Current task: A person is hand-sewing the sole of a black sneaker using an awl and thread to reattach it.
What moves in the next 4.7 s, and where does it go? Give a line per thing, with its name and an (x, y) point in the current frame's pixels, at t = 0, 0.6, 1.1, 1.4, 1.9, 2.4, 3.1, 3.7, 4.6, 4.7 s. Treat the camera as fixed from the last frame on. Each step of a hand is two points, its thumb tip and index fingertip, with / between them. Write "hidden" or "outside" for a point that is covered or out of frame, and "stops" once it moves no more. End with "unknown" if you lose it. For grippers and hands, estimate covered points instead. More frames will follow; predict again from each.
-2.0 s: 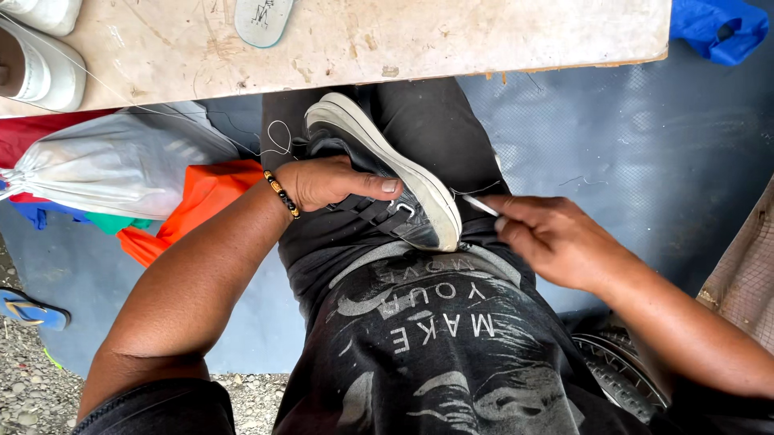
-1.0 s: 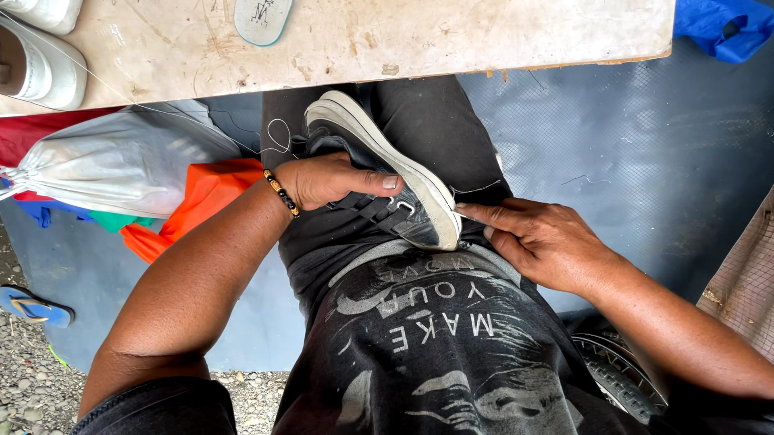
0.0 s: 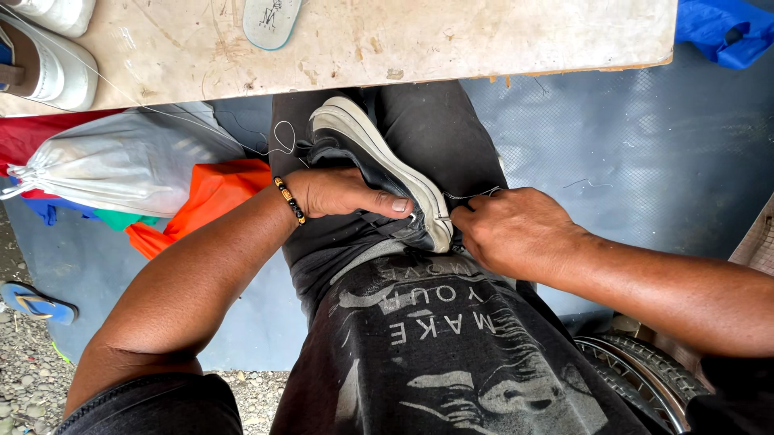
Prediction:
black sneaker with white sole: (385, 173) (406, 179) (415, 171) (415, 169) (418, 172) (409, 179) (405, 182) (401, 181) (413, 181) (413, 181)
wooden-handled awl: (451, 219) (490, 205) (500, 203) (497, 200) (504, 202) (481, 207) (481, 208) (524, 190) (505, 196) (505, 200)
white sewing thread: (284, 137) (284, 137) (323, 163) (371, 200) (293, 99) (282, 111) (274, 120) (274, 130) (303, 141) (303, 142)
left hand: (409, 215)/(431, 190) (403, 163)/(402, 140) (304, 173)/(306, 166) (338, 229)/(353, 229) (385, 146)/(394, 157) (401, 184)/(418, 181) (373, 206)/(376, 205) (365, 176)/(369, 170) (260, 130)/(243, 137) (264, 130)/(253, 121)
right hand: (467, 232)/(470, 224) (491, 206)/(490, 204) (492, 206)/(483, 205) (492, 204)/(483, 202) (496, 203)/(487, 199) (488, 215)/(491, 207) (486, 214)/(494, 210) (487, 219)/(537, 208) (512, 200)/(504, 194) (509, 201)/(501, 197)

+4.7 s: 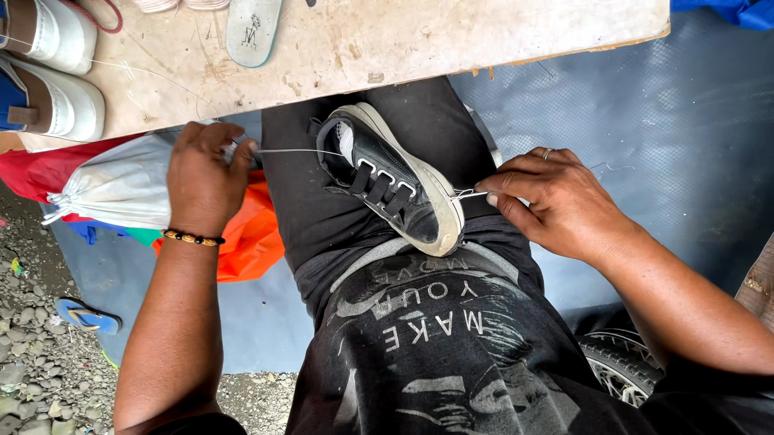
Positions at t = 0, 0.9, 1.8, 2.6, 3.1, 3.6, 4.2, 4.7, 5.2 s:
black sneaker with white sole: (392, 181) (392, 181) (390, 181) (381, 173) (382, 171) (379, 171) (376, 166) (373, 165) (387, 176)
wooden-handled awl: (484, 193) (479, 196) (472, 209) (466, 233) (469, 228) (447, 219) (437, 223) (453, 215) (473, 206)
white sewing thread: (290, 151) (327, 178) (312, 153) (310, 116) stops
left hand: (251, 143)/(240, 135) (290, 180)/(289, 191) (291, 145)/(268, 156) (437, 250)/(432, 201) (434, 244)/(428, 197) (436, 238)/(429, 200) (438, 239)/(428, 206) (435, 241)/(424, 209) (324, 134)/(298, 102)
right hand: (487, 195)/(480, 191) (473, 205)/(459, 166) (448, 223)/(475, 219) (479, 236)/(457, 208) (486, 233)/(458, 209) (490, 233)/(460, 211) (468, 235)/(469, 227) (446, 233)/(450, 224) (476, 204)/(468, 200)

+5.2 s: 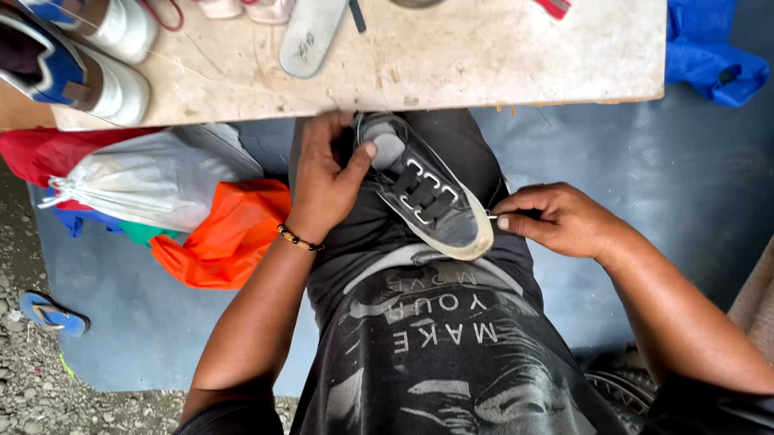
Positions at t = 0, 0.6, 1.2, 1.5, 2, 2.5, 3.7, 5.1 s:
black sneaker with white sole: (422, 187) (424, 188) (421, 192) (406, 195) (402, 189) (404, 187) (416, 220) (469, 225)
wooden-handled awl: (508, 216) (513, 201) stops
white sewing thread: (358, 126) (348, 133) (316, 199) (351, 194) (292, 195) (281, 184) (260, 188) (260, 188)
left hand: (369, 143)/(349, 113) (360, 173)/(358, 172) (278, 212)/(272, 197) (344, 195)/(336, 169) (372, 180)/(365, 164) (368, 176)/(362, 168) (414, 279)/(403, 226) (490, 292)/(496, 253)
right hand: (497, 223)/(489, 219) (501, 213)/(494, 207) (480, 191)/(474, 174) (403, 177)/(385, 158) (400, 212)/(395, 217) (405, 209)/(394, 209) (463, 262)/(453, 275) (528, 263)/(524, 268)

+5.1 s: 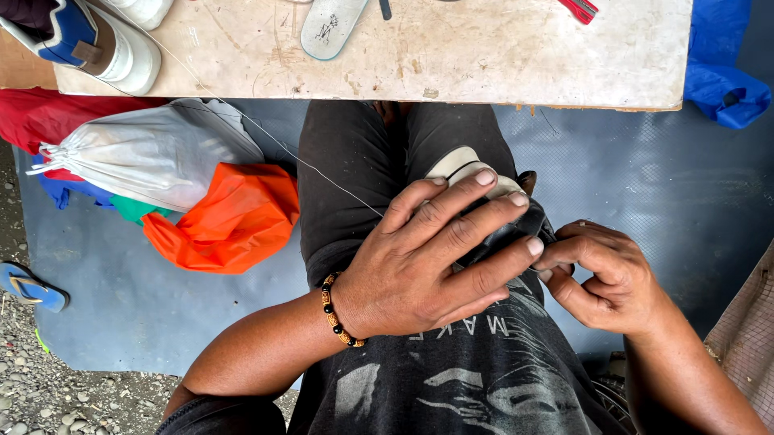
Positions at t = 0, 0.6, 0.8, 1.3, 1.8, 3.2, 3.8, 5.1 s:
black sneaker with white sole: (490, 217) (448, 202) (404, 188) (404, 191) (408, 187) (433, 193) (406, 191) (415, 198)
wooden-handled awl: (526, 184) (526, 184) (526, 184) (526, 184) (526, 184) (535, 195) (545, 196) (545, 196)
white sewing thread: (333, 184) (333, 184) (333, 184) (366, 212) (280, 155) (309, 163) (314, 235) (306, 139)
left hand: (517, 284)/(529, 243) (435, 230)/(427, 172) (361, 180)/(341, 140) (354, 194)/(350, 180) (385, 176)/(375, 163) (357, 188)/(343, 176) (357, 296)/(362, 286) (407, 221)/(414, 219)
right hand: (544, 261)/(541, 265) (473, 245)/(477, 230) (421, 207)/(411, 189) (418, 213)/(408, 198) (412, 219)/(404, 208) (517, 200)/(516, 184) (418, 196)/(392, 172) (445, 224)/(430, 209)

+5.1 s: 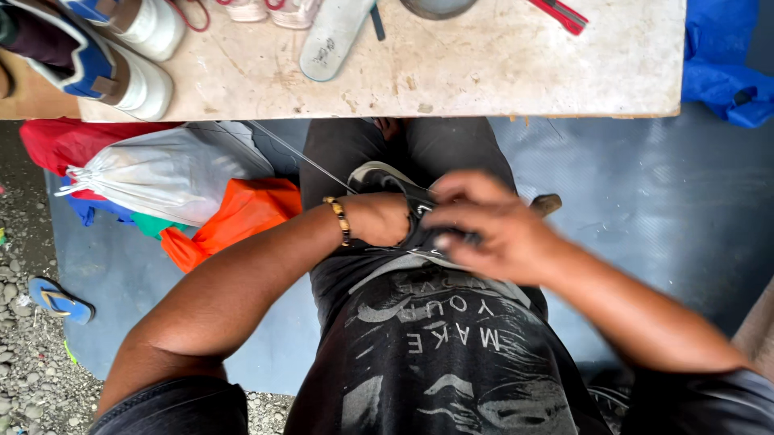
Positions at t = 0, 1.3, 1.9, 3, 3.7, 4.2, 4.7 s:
black sneaker with white sole: (417, 211) (430, 231) (432, 213) (445, 210) stops
wooden-handled awl: (544, 205) (529, 245) (547, 226) (539, 228) (648, 223) (601, 224) (531, 238)
white sewing thread: (308, 160) (321, 187) (320, 159) (343, 184) (368, 197) (394, 192) (384, 194)
left hand: (411, 234)/(418, 231) (388, 240)/(392, 236) (397, 211)/(401, 203) (310, 177)/(306, 158) (355, 203)/(343, 205) (376, 196)/(376, 180) (371, 193)/(344, 196)
right hand: (442, 238)/(427, 223) (521, 249)/(518, 242) (517, 242)/(556, 238) (536, 233)/(532, 227) (625, 243)/(601, 234) (587, 244)/(590, 270) (492, 257)/(519, 261)

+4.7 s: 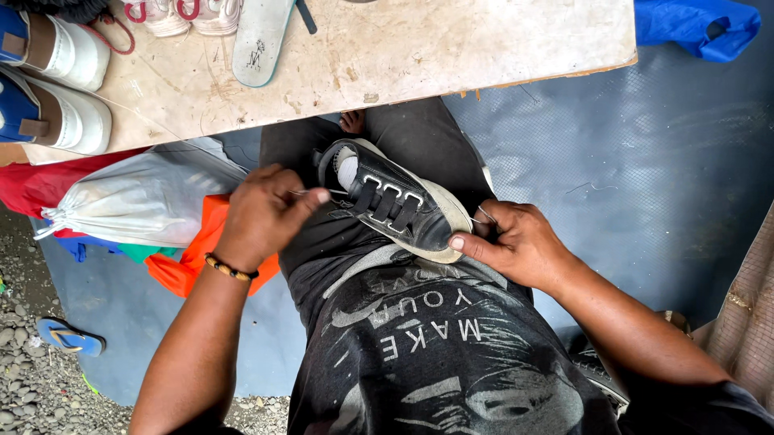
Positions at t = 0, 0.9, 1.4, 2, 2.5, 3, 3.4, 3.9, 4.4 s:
black sneaker with white sole: (397, 201) (384, 200) (394, 199) (383, 202) (383, 202) (377, 197) (373, 195) (405, 197) (375, 206)
wooden-handled awl: (486, 217) (476, 224) (487, 216) (478, 234) (468, 234) (451, 234) (448, 239) (492, 205) (497, 205)
white sewing thread: (335, 192) (295, 162) (303, 149) (297, 174) (299, 178) (296, 173) (288, 172) (270, 167) (292, 192)
left hand: (323, 194)/(298, 200) (447, 255)/(449, 199) (455, 268)/(457, 202) (441, 261)/(433, 216) (442, 258)/(433, 220) (439, 256)/(434, 224) (438, 258)/(431, 228) (351, 198)/(357, 193) (296, 201)/(281, 187)
right hand: (455, 241)/(483, 241) (457, 233)/(456, 228) (495, 230)/(475, 217) (492, 244)/(469, 223) (496, 246)/(471, 230) (476, 246)/(480, 240) (466, 248)/(472, 242) (491, 208)/(483, 207) (381, 198)/(354, 183)

